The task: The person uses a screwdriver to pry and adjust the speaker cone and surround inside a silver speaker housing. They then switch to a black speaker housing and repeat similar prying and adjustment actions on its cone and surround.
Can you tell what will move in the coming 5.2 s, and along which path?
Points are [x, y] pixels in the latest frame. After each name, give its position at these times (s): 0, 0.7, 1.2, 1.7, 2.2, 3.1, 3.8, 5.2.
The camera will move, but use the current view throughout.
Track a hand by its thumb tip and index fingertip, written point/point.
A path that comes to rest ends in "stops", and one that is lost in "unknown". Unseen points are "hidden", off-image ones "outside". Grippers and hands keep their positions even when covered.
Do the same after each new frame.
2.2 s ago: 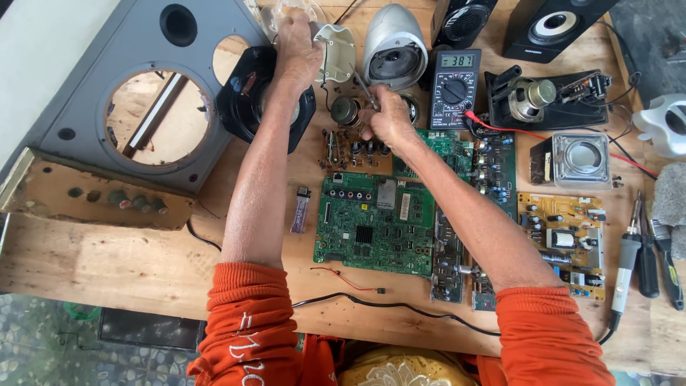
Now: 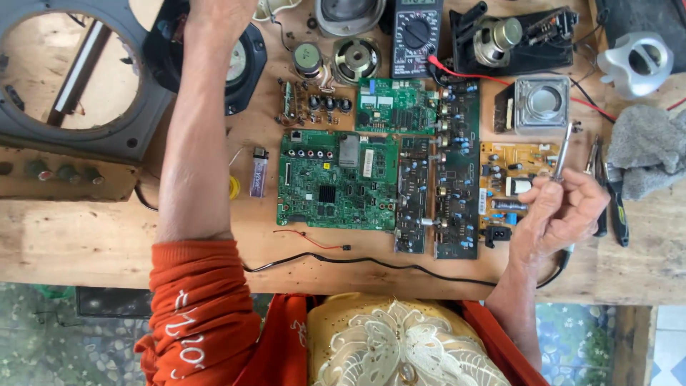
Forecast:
silver speaker housing: [349, 11] [349, 11] outside hidden hidden [365, 97] [340, 82] [350, 106]
clear-handled screwdriver: [560, 166] [531, 180] [524, 175] [525, 175] [537, 172] [498, 102] [447, 95] [423, 106]
right hand: [558, 185]/[566, 177] [536, 191]/[542, 184] [528, 188]/[536, 182] [531, 187]/[537, 181] [539, 185]/[546, 176] [498, 120]/[489, 95] [454, 118]/[451, 79] [431, 118]/[432, 101]

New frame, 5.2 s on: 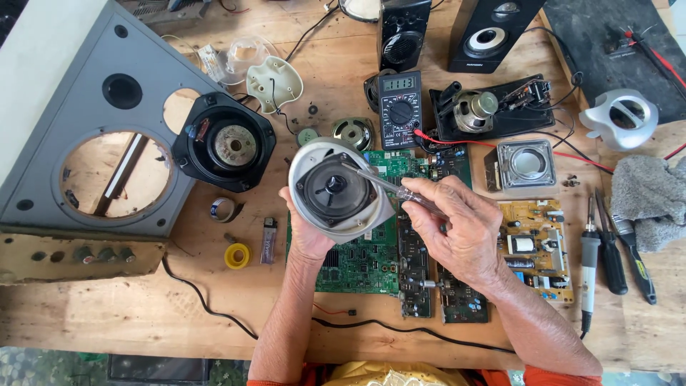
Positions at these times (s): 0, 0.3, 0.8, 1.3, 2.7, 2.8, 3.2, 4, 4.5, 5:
silver speaker housing: [339, 190] [350, 197] [362, 200] [360, 194] [361, 193] [361, 194] [369, 196] [358, 228] [320, 227] [313, 253]
clear-handled screwdriver: [399, 190] [408, 195] [404, 213] [408, 203] [407, 207] [409, 206] [411, 203] [384, 208] [368, 211] [356, 230]
left hand: [280, 184]/[336, 165] [288, 192]/[345, 175] [315, 197]/[343, 193] [314, 192]/[343, 171] [327, 194]/[327, 162] [329, 195]/[328, 160] [331, 193]/[342, 168] [307, 226]/[360, 197] [278, 226]/[357, 195] [255, 266]/[339, 227]
right hand: [408, 199]/[405, 185] [415, 202]/[412, 188] [414, 213]/[405, 198] [415, 204]/[406, 190] [411, 211]/[407, 199] [413, 209]/[407, 201] [415, 207]/[409, 201] [404, 230]/[397, 211] [610, 184]/[601, 187] [561, 196]/[569, 186]

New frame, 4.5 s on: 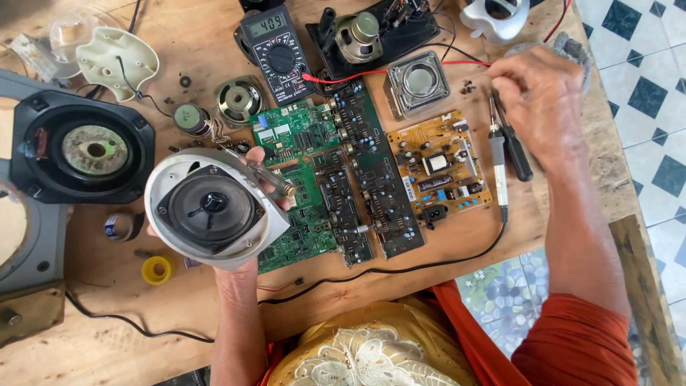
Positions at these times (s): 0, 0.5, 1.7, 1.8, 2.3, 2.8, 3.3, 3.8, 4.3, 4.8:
silver speaker housing: [212, 208] [214, 238] [199, 252] [201, 253] [203, 247] [191, 254] [186, 254] [186, 252] [191, 256] [189, 258]
clear-handled screwdriver: [263, 174] [256, 199] [246, 210] [248, 211] [246, 211] [223, 218] [222, 220] [223, 219] [235, 220] [242, 220]
small dark screws: [467, 87] hidden [473, 82] [478, 78] [354, 38] hidden hidden hidden hidden hidden
left hand: [159, 223]/[243, 160] [149, 275]/[235, 201] [199, 228]/[225, 207] [199, 228]/[226, 206] [138, 275]/[213, 197] [118, 318]/[170, 227] [112, 320]/[158, 228] [109, 322]/[151, 232] [126, 290]/[180, 210] [190, 236]/[214, 207]
right hand: [493, 75]/[486, 79] [464, 101]/[469, 89] [480, 82]/[471, 79] [482, 81]/[475, 76] [370, 36]/[351, 32] [114, 57]/[99, 54] [133, 58]/[119, 57] [127, 57]/[125, 59] [157, 70]/[162, 65] [483, 84]/[486, 82]

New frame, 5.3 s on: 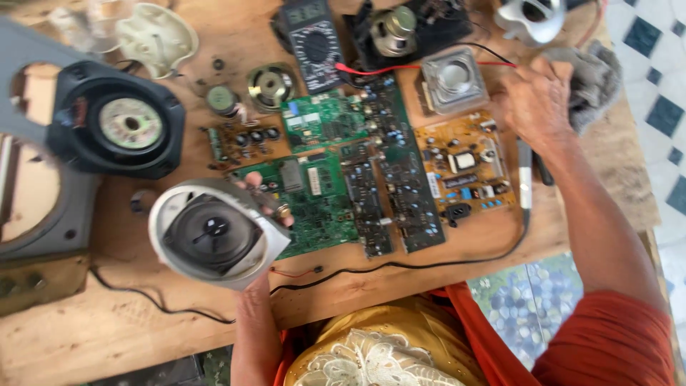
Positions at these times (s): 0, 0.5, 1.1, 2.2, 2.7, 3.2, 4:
silver speaker housing: [217, 233] [213, 232] [227, 226] [265, 197] [260, 168] [277, 175] [295, 184]
clear-handled screwdriver: [266, 202] [255, 201] [270, 200] [354, 126] [300, 163] [276, 178] [284, 175]
left hand: [212, 219]/[238, 187] [158, 261]/[214, 190] [177, 247]/[229, 188] [199, 214]/[255, 167] [205, 196]/[253, 150] [230, 192]/[263, 157] [252, 185]/[267, 146]
right hand: [504, 98]/[508, 92] [232, 26]/[236, 35] [163, 25]/[160, 25] [393, 132]/[392, 120] [341, 158]/[343, 149] [305, 170]/[310, 167] [276, 177]/[276, 168]

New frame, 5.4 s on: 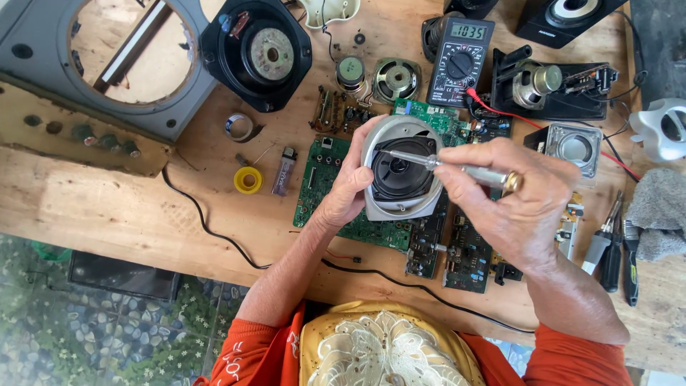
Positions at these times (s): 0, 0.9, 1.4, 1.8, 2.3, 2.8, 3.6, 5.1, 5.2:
silver speaker housing: [403, 167] [409, 175] [408, 177] [407, 176] [401, 169] [398, 169] [389, 164] [382, 200] [382, 200]
clear-handled screwdriver: [445, 166] [470, 131] [468, 141] [468, 143] [453, 166] [433, 170] [394, 152] hidden hidden
left hand: [369, 173]/[387, 119] [377, 178]/[392, 124] [373, 177]/[395, 125] [375, 177]/[393, 127] [375, 178]/[380, 121] [379, 182]/[373, 114] [371, 173]/[364, 116] [369, 171]/[380, 123] [371, 170]/[381, 126]
right hand: [440, 162]/[447, 155] [491, 107]/[478, 117] [481, 122]/[476, 129] [476, 127]/[481, 129] [452, 165]/[471, 162] [435, 170]/[469, 187] [400, 154]/[448, 164] [415, 144]/[409, 161] [410, 137]/[400, 148]

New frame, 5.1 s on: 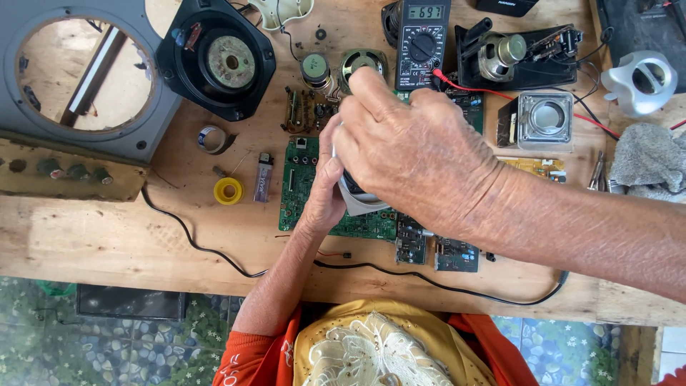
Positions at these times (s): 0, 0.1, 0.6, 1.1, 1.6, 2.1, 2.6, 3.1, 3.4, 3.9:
silver speaker housing: [359, 191] [359, 191] [359, 178] [368, 164] [366, 182] [366, 179] [378, 163] [377, 162] [382, 162] [360, 174]
clear-handled screwdriver: hidden hidden hidden [355, 136] [333, 156] [338, 159] [415, 19] [331, 6] [336, 12] [456, 61]
left hand: [340, 163]/[348, 113] [341, 162]/[350, 116] [336, 161]/[351, 115] [333, 161]/[351, 114] [328, 152]/[342, 116] [329, 153]/[344, 112] [339, 158]/[359, 117] [339, 159]/[360, 113] [346, 157]/[364, 115] [320, 164]/[348, 159]
right hand: [378, 129]/[374, 147] [371, 122]/[362, 135] [384, 125]/[378, 136] [396, 121]/[390, 116] [353, 147]/[354, 133] [351, 143]/[353, 140] [413, 27]/[411, 39] [350, 19]/[349, 17] [350, 22]/[349, 18] [460, 58]/[452, 64]

